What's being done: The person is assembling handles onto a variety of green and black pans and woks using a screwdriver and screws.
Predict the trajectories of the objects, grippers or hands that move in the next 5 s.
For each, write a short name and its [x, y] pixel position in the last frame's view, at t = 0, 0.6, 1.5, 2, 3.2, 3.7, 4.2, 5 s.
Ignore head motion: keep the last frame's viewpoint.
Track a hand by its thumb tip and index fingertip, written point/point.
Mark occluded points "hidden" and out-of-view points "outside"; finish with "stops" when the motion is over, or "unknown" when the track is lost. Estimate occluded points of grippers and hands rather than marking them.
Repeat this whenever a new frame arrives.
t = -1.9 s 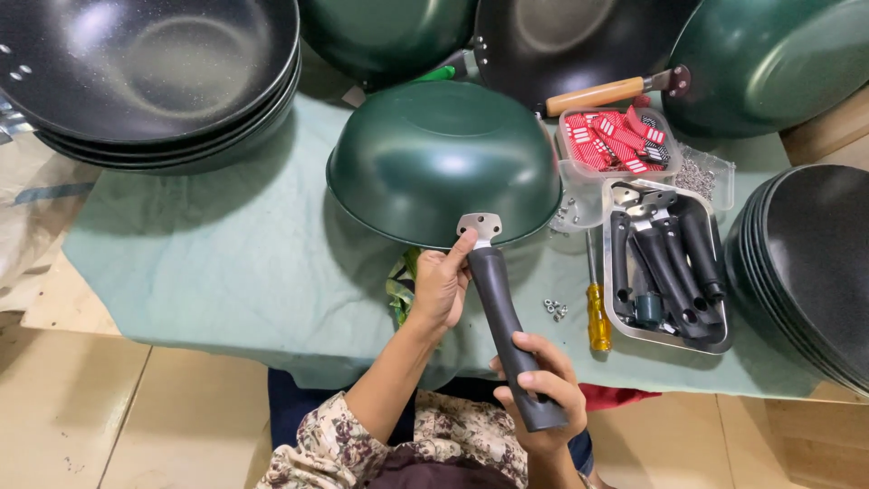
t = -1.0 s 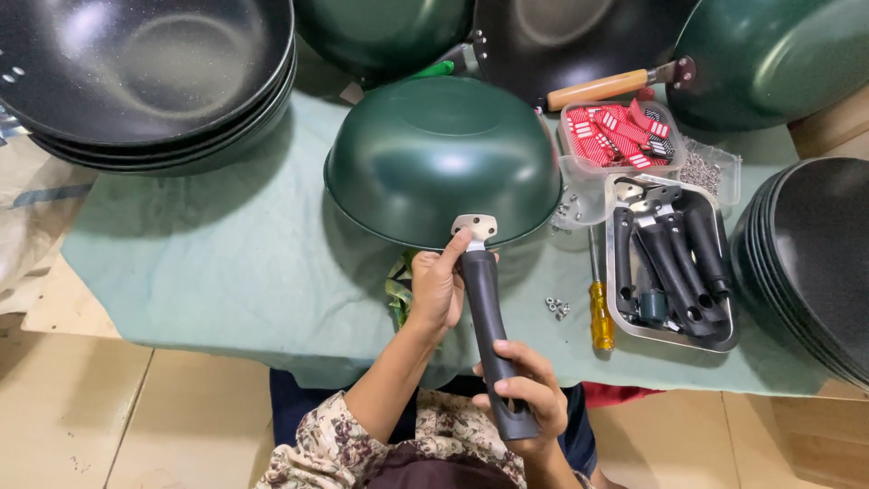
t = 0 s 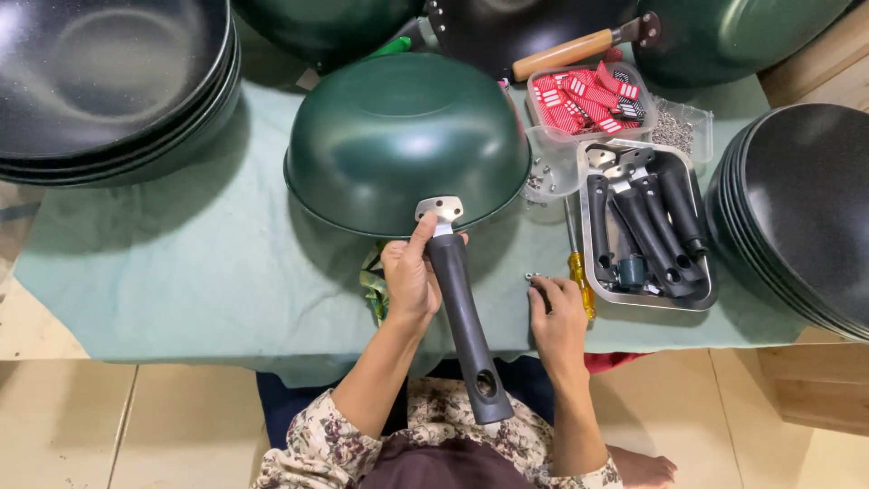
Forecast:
green wok: [407, 143] [404, 145] [404, 146] [401, 145] [390, 142] stops
black pan handle with metal bracket: [463, 315] [460, 318] [457, 321] [442, 323] [445, 314] [443, 320] [448, 325] [449, 327]
left hand: [434, 218]/[445, 237] [429, 221]/[441, 239] [427, 221]/[439, 243] [414, 216]/[423, 245] [414, 207]/[423, 236] [413, 214]/[421, 240] [417, 221]/[426, 231] [419, 226]/[425, 228]
right hand: [535, 287]/[536, 277] [538, 270]/[534, 265] [497, 248]/[494, 243] [440, 315]/[438, 311] [440, 202]/[446, 191] [455, 217]/[459, 207] [487, 240]/[489, 229] [495, 241]/[494, 229]

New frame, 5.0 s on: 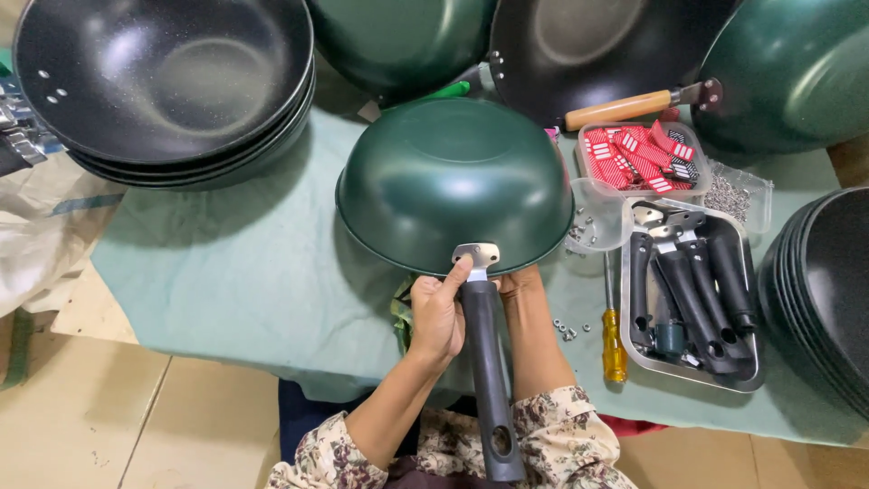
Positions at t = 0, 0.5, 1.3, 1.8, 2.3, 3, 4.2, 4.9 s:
black pan handle with metal bracket: [487, 365] [489, 358] [502, 346] [506, 354] [504, 357] [507, 355] [513, 361] [512, 362]
left hand: [470, 262]/[476, 264] [473, 254]/[479, 263] [485, 252]/[490, 268] [488, 257]/[493, 272] [483, 261]/[486, 273] [484, 261]/[487, 268] [489, 263]/[493, 270] [489, 263]/[494, 275]
right hand: [539, 283]/[538, 271] [487, 244]/[487, 231] [579, 328]/[574, 317] [567, 328]/[572, 324] [509, 263]/[510, 254] [489, 253]/[492, 251] [495, 259]/[490, 256] [505, 255]/[499, 259]

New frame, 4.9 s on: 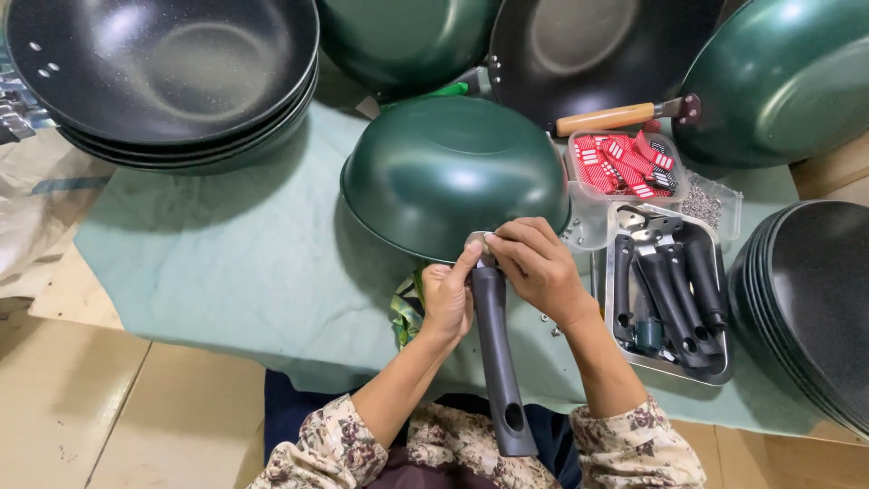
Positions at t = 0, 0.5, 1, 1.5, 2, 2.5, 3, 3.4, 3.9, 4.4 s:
right hand: [494, 238]/[489, 242] [492, 237]/[487, 234] [489, 241]/[495, 234] [527, 236]/[497, 231] [524, 238]/[501, 256] [493, 237]/[491, 238] [492, 237]/[492, 236] [496, 240]/[484, 238] [491, 244]/[481, 235] [489, 242]/[483, 236]

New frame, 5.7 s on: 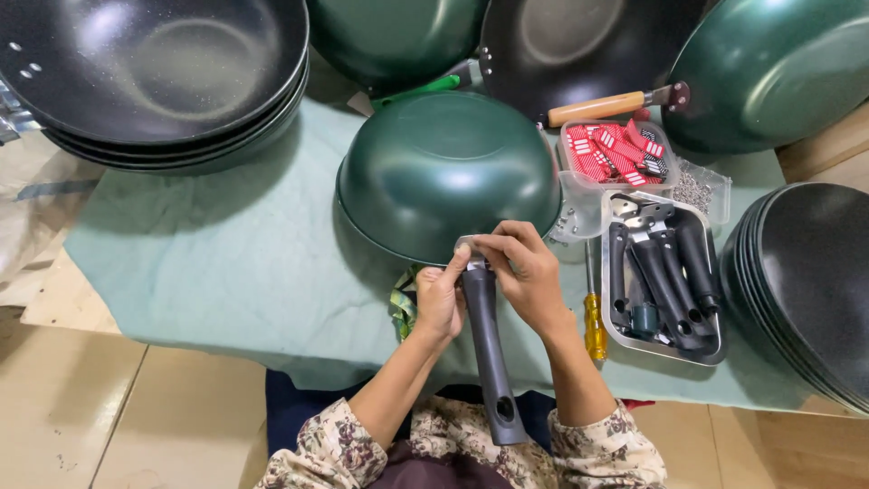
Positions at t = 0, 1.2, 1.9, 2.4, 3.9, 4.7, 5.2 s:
green wok: [448, 175] [450, 165] [450, 147] [443, 156] [450, 158] [464, 153] [456, 155]
black pan handle with metal bracket: [489, 342] [482, 332] [504, 306] [500, 318] [502, 314] [515, 300] [509, 300]
small metal nut: hidden [476, 219] [487, 192] [485, 206] [488, 204] [495, 193] [490, 198]
left hand: [466, 253]/[471, 265] [464, 230]/[463, 256] [473, 202]/[470, 230] [474, 220]/[469, 203] [473, 220]/[470, 220] [483, 207]/[481, 205] [477, 210]/[475, 207]
right hand: [487, 240]/[476, 237] [555, 323]/[558, 314] [538, 291]/[534, 280] [494, 228]/[503, 211] [502, 249]/[515, 217] [537, 313]/[538, 308] [531, 227]/[532, 216]

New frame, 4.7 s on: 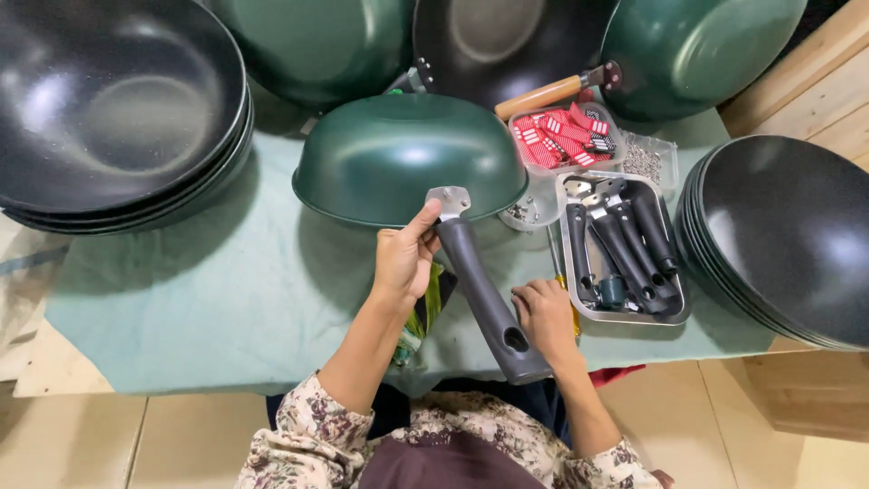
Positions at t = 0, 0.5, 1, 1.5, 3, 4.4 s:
black pan handle with metal bracket: [482, 289] [478, 290] [483, 295] [485, 296] [486, 292] [486, 310]
small metal nut: [447, 192] [444, 196] [446, 199] [447, 199] [446, 200] [450, 210]
small metal nut: hidden [475, 215] [452, 209] [450, 206] [450, 215] [466, 217]
left hand: [437, 206]/[435, 204] [434, 209]/[432, 207] [435, 215]/[434, 215] [435, 213]/[433, 212] [435, 216]/[435, 217] [438, 232]/[436, 228]
right hand: [513, 297]/[514, 292] [479, 219]/[477, 209] [454, 208]/[462, 204] [458, 211]/[452, 201] [455, 215]/[456, 214] [536, 311]/[534, 307]

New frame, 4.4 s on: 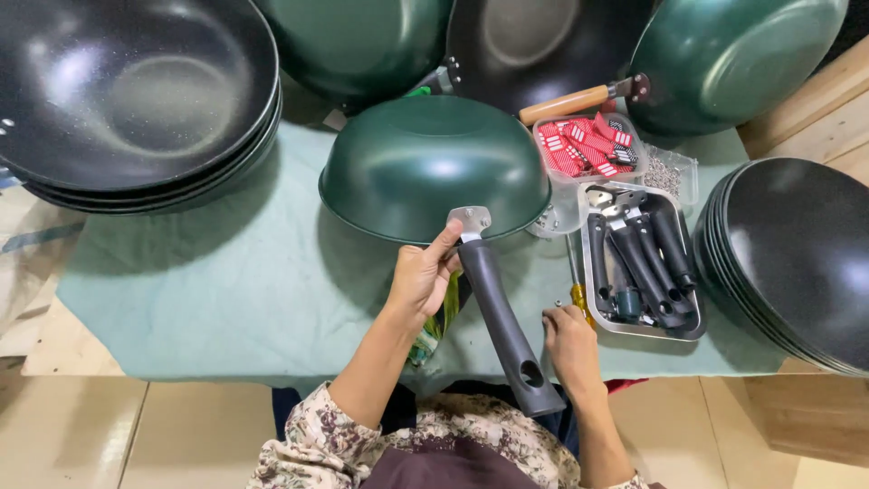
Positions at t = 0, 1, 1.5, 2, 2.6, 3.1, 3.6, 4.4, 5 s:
black pan handle with metal bracket: [500, 314] [483, 311] [483, 309] [484, 308] [487, 316] stops
small metal nut: hidden [551, 296] [551, 296] [551, 296] [551, 296] [551, 296] hidden hidden [517, 248]
left hand: [456, 233]/[454, 229] [438, 230]/[436, 238] [440, 231]/[435, 224] [440, 230]/[433, 218] [442, 235]/[440, 233] [445, 234]/[448, 241] stops
right hand: [546, 318]/[544, 313] [453, 226]/[462, 204] [505, 256]/[510, 232] [538, 278]/[542, 250] [464, 238]/[466, 203] [473, 249]/[473, 213] [546, 310]/[539, 283] [545, 303]/[546, 301] [520, 251]/[518, 240]

